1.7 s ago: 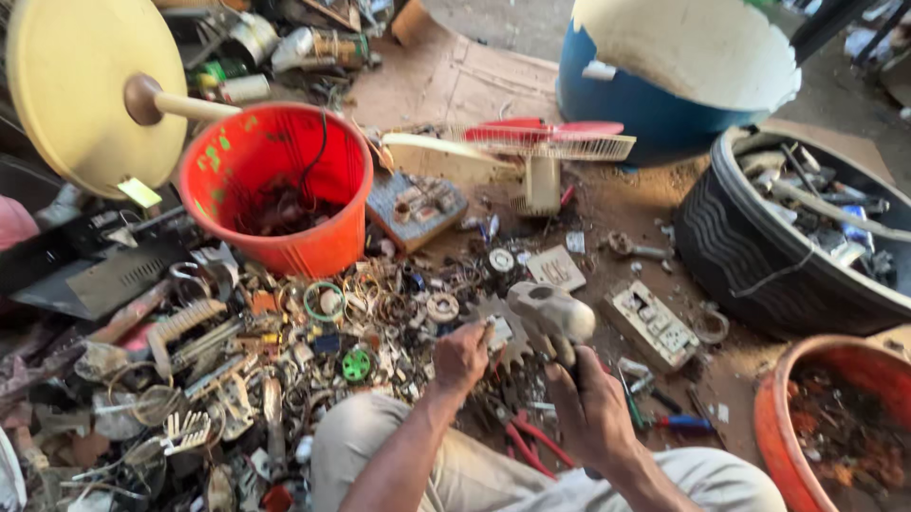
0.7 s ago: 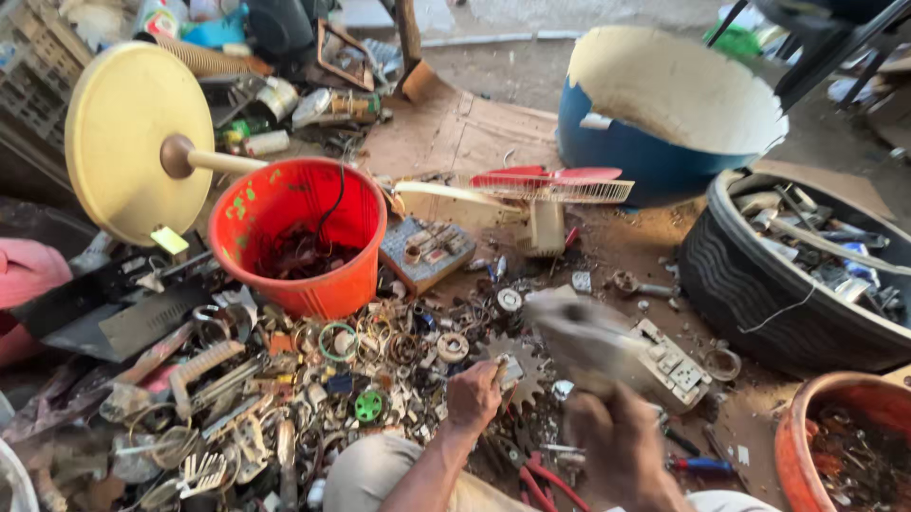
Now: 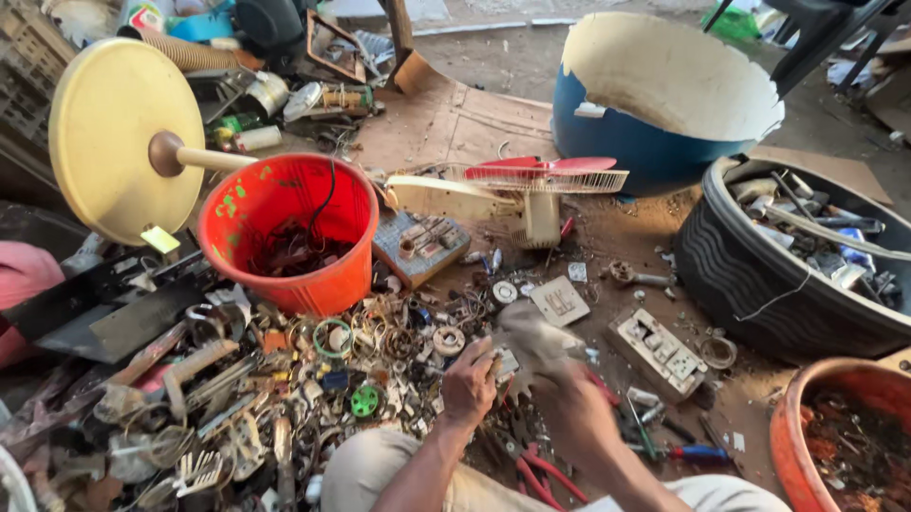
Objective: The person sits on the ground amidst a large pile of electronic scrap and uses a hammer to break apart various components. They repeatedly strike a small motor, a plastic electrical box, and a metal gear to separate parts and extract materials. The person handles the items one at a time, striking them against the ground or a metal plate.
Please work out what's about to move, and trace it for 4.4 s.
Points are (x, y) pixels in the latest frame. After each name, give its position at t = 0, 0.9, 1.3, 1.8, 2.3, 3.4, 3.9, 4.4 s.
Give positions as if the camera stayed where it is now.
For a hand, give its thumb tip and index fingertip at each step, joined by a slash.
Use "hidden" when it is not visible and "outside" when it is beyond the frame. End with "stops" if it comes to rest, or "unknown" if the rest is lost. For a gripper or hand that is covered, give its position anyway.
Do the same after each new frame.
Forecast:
steel hammer: (541, 348) (562, 336) (551, 430) (549, 473) (549, 492) stops
small metal transformer: (504, 364) (496, 355) (487, 365) (498, 395) (511, 417) (499, 422) (551, 408) (513, 426)
left hand: (496, 362)/(494, 353) (487, 356)/(487, 345) (484, 361)/(480, 354) (482, 365)/(489, 374) (506, 386)/(516, 391) (438, 355)/(456, 361) (503, 375)/(506, 383) (477, 350)/(487, 361)
right hand: (547, 398)/(544, 393) (559, 372)/(560, 387) (532, 439)/(536, 453) (519, 450)/(544, 405) (496, 442)/(501, 417) (503, 421)/(528, 394) (571, 388)/(554, 393) (517, 417)/(505, 410)

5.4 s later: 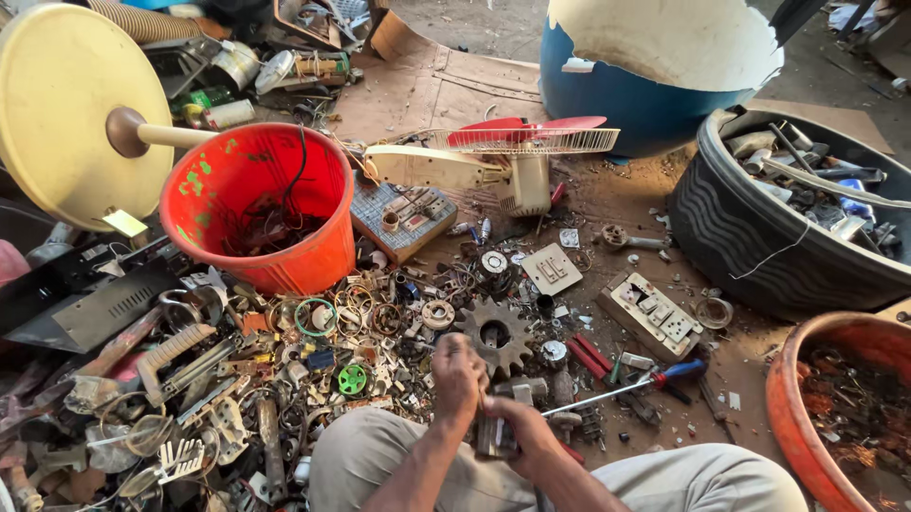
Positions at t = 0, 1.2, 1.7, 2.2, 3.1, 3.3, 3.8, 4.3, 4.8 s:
small metal transformer: (495, 434) (465, 320) (429, 294) (430, 285) (475, 362) (485, 386) (485, 412) (499, 393) (481, 351)
left hand: (458, 337)/(471, 346) (434, 315)/(440, 321) (360, 298)/(354, 296) (364, 297)/(360, 296) (472, 347)/(471, 335) (490, 370)/(489, 357) (466, 337)/(477, 341) (493, 386)/(499, 373) (456, 337)/(461, 334)
right hand: (491, 401)/(481, 407) (462, 335)/(469, 296) (425, 318)/(435, 281) (429, 296)/(438, 274) (495, 350)/(471, 361) (493, 383)/(484, 378) (481, 429)/(482, 391) (491, 399)/(490, 378) (494, 336)/(484, 327)

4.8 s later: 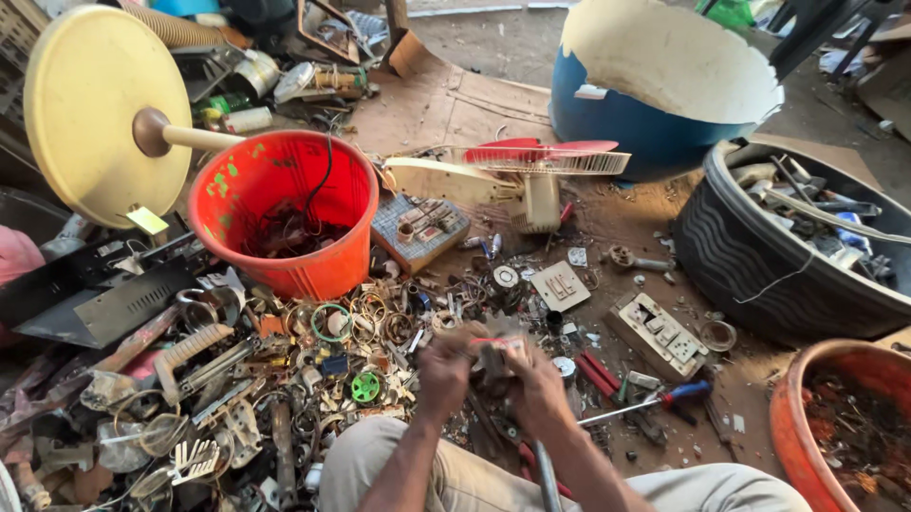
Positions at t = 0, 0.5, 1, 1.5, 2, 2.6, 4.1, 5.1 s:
small metal transformer: (498, 358) (463, 324) (470, 318) (507, 384) (503, 431) (518, 405) (514, 401) (510, 287)
left hand: (475, 344)/(479, 341) (390, 321)/(389, 317) (409, 318)/(408, 309) (510, 371)/(507, 355) (450, 336)/(464, 335) (521, 390)/(522, 381) (515, 385)/(516, 378) (391, 312)/(388, 306)
right hand: (511, 345)/(500, 335) (450, 324)/(462, 286) (457, 332)/(476, 303) (513, 374)/(501, 380) (488, 454)/(493, 413) (505, 410)/(502, 394) (513, 403)/(509, 398) (514, 312)/(533, 269)

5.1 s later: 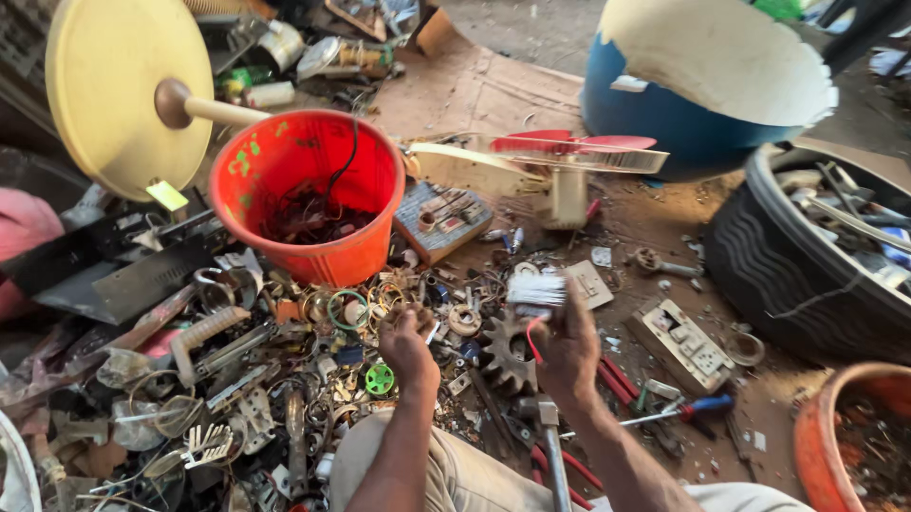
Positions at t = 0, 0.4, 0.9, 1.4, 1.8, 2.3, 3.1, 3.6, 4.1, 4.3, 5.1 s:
small metal transformer: (537, 293) (471, 306) (486, 325) (531, 398) (548, 429) (541, 425) (509, 402) (540, 390) (533, 405) (531, 408) (525, 303)
left hand: (413, 310)/(411, 304) (408, 316)/(404, 311) (426, 320)/(422, 312) (526, 380)/(531, 374) (537, 403)/(547, 395) (553, 408)/(552, 400) (489, 371)/(500, 373) (521, 376)/(521, 365) (524, 393)/(517, 366) (543, 426)/(534, 382) (403, 329)/(406, 326)
right hand: (540, 318)/(562, 277) (463, 319)/(471, 287) (486, 332)/(495, 299) (530, 398)/(521, 400) (544, 432)/(544, 431) (541, 431)/(536, 419) (523, 406)/(512, 397) (523, 418)/(544, 368) (521, 421)/(549, 374) (528, 426)/(546, 377) (497, 317)/(521, 287)

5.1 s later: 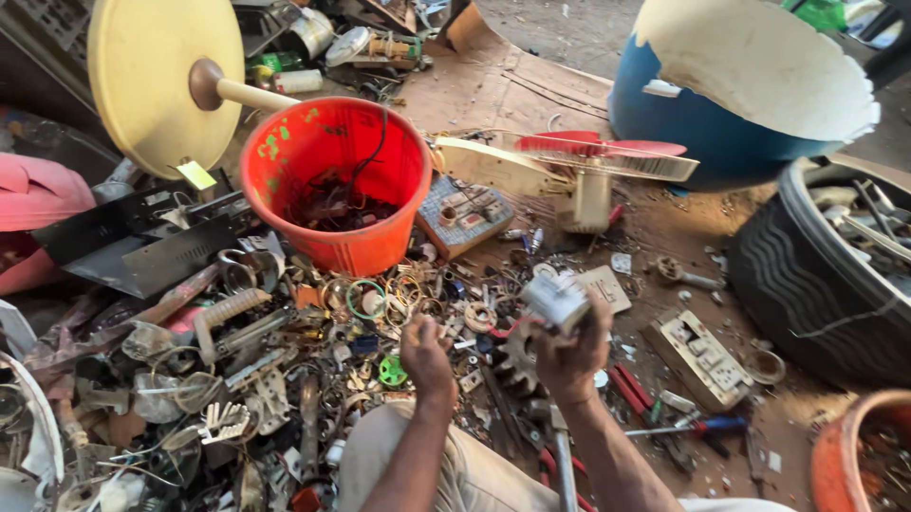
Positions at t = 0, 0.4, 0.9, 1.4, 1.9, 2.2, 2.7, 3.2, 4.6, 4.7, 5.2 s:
small metal transformer: (555, 302) (522, 303) (522, 360) (549, 430) (538, 444) (541, 436) (535, 426) (532, 436) (547, 430) (547, 429) (527, 444)
left hand: (427, 320)/(430, 317) (433, 321)/(430, 316) (504, 350)/(505, 328) (556, 411)/(558, 404) (512, 357)/(519, 362) (521, 372)/(513, 382) (520, 372)/(528, 380) (501, 355)/(499, 357) (544, 404)/(548, 406) (547, 408)/(548, 402) (490, 345)/(480, 329)
right hand: (525, 314)/(552, 285) (497, 323)/(516, 303) (550, 350)/(524, 358) (545, 427)/(541, 415) (536, 466)/(541, 406) (546, 452)/(545, 391) (541, 457)/(544, 387) (541, 468)/(541, 394) (533, 437)/(549, 396) (537, 434)/(547, 399) (514, 471)/(550, 396)

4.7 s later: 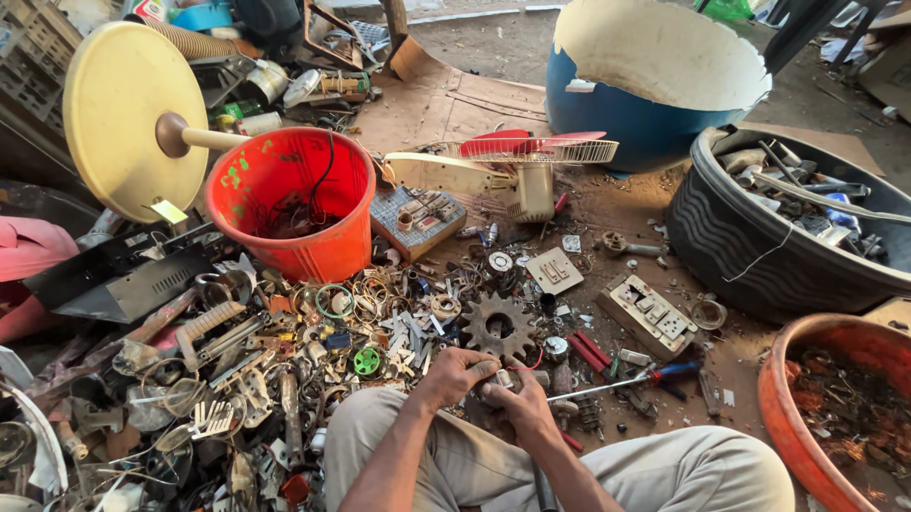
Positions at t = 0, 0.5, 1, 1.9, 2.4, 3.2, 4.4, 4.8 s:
small metal transformer: (498, 384) (478, 398) (488, 381) (489, 360) (490, 357) (445, 348) stops
small green-handled tool: (613, 370) (613, 370) (613, 370) (613, 370) (613, 370) hidden (468, 365) (464, 363)
left hand: (494, 364)/(496, 361) (441, 320)/(432, 308) (457, 329)/(460, 332) (494, 345)/(484, 336) (482, 338)/(478, 336) (422, 324)/(439, 324) (437, 324)/(452, 333) (435, 323)/(453, 333)
right hand: (488, 389)/(499, 360) (468, 423)/(495, 353) (480, 405)/(508, 346) (496, 372)/(500, 347) (488, 371)/(497, 344) (607, 371)/(609, 371) (476, 378)/(474, 373) (470, 371)/(462, 377)

